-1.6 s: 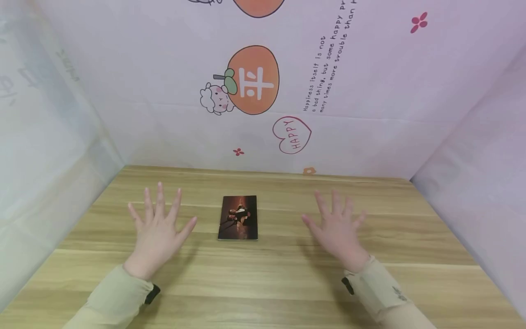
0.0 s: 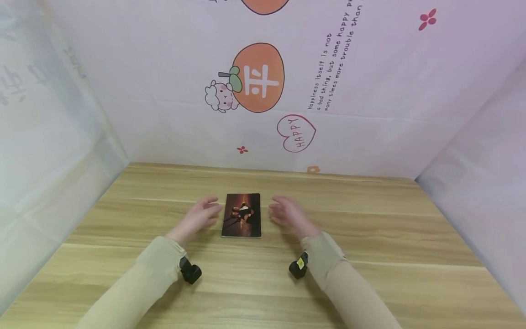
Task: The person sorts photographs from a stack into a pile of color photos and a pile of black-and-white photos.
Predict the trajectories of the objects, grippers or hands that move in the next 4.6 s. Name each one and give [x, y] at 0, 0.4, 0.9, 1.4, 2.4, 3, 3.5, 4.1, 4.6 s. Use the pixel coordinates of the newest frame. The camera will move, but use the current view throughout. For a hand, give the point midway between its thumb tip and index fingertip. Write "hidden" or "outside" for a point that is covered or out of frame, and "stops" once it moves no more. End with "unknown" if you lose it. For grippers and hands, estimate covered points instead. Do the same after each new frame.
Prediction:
dark red-brown color photo: [242, 215] [242, 215] [241, 215] [241, 215] [252, 212] [276, 217] [293, 219] stops
left hand: [224, 203] [226, 205] [226, 205] [226, 205] [240, 211] [264, 214] [282, 215] stops
right hand: [280, 199] [275, 199] [273, 199] [273, 200] [277, 203] [295, 209] [311, 211] [314, 213] [312, 215]

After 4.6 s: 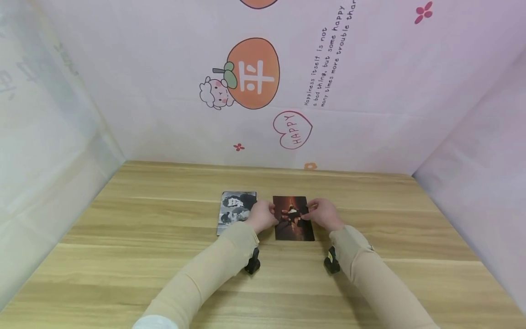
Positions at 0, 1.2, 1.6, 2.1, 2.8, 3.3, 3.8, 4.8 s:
left hand: [281, 214] [273, 204] [262, 205] [245, 204] [226, 209] stops
right hand: [309, 213] [301, 205] [292, 206] [277, 207] [263, 211] stops

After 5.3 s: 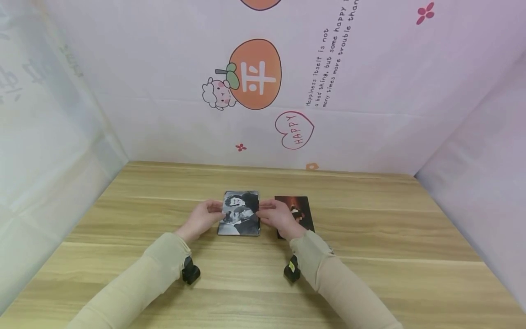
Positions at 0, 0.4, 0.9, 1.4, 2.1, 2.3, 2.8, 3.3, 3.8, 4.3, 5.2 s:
black-and-white photo of two faces: [239, 213] [237, 212] [233, 213] [216, 214] [190, 216] [189, 217] stops
left hand: [229, 211] [227, 210] [221, 209] [204, 210] [180, 211] [179, 212] [177, 216] [176, 217] [177, 214] [187, 215] [215, 214]
right hand: [263, 208] [261, 207] [257, 209] [241, 211] [216, 213] [214, 217] [212, 218] [212, 217] [213, 220] [229, 217] [260, 204]

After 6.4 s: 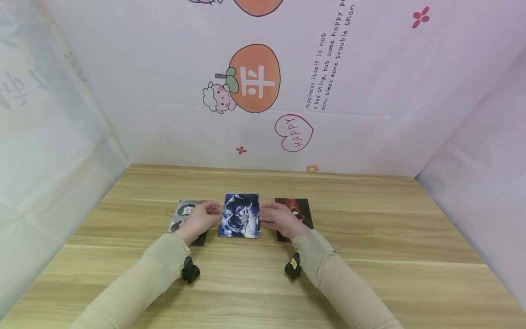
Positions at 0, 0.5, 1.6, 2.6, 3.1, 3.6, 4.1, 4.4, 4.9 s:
blue color photo: [240, 216] [240, 215] [245, 216] [272, 217] [286, 216] [294, 217] stops
left hand: [226, 211] [226, 213] [231, 214] [258, 216] [272, 214] [280, 217] stops
right hand: [265, 210] [265, 210] [269, 210] [295, 212] [308, 213] [315, 213] stops

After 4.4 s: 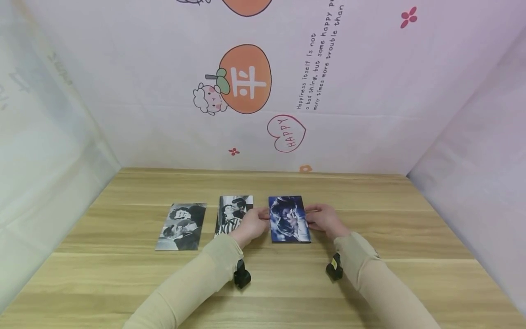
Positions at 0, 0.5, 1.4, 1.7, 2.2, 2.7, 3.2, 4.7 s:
left hand: [273, 217] [274, 215] [267, 211] [261, 213] [246, 215] [231, 210] [220, 211] [223, 212]
right hand: [310, 215] [310, 216] [303, 210] [294, 215] [284, 215] [274, 212] [267, 209] [259, 210]

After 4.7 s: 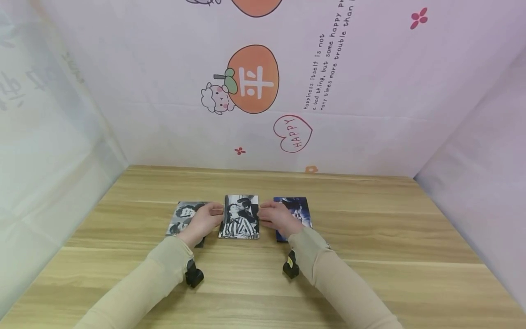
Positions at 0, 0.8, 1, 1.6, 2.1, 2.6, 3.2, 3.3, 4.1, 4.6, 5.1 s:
black-and-white photo with striped shirt: [239, 217] [237, 215] [233, 216] [215, 221] [202, 224] [188, 224] stops
left hand: [228, 211] [223, 211] [219, 212] [202, 216] [190, 219] [176, 219] [174, 219] [174, 219] [174, 218] [189, 218] [208, 218]
right hand: [264, 209] [261, 210] [258, 211] [242, 216] [229, 218] [215, 220] [212, 220] [212, 219] [211, 219] [226, 219] [240, 219]

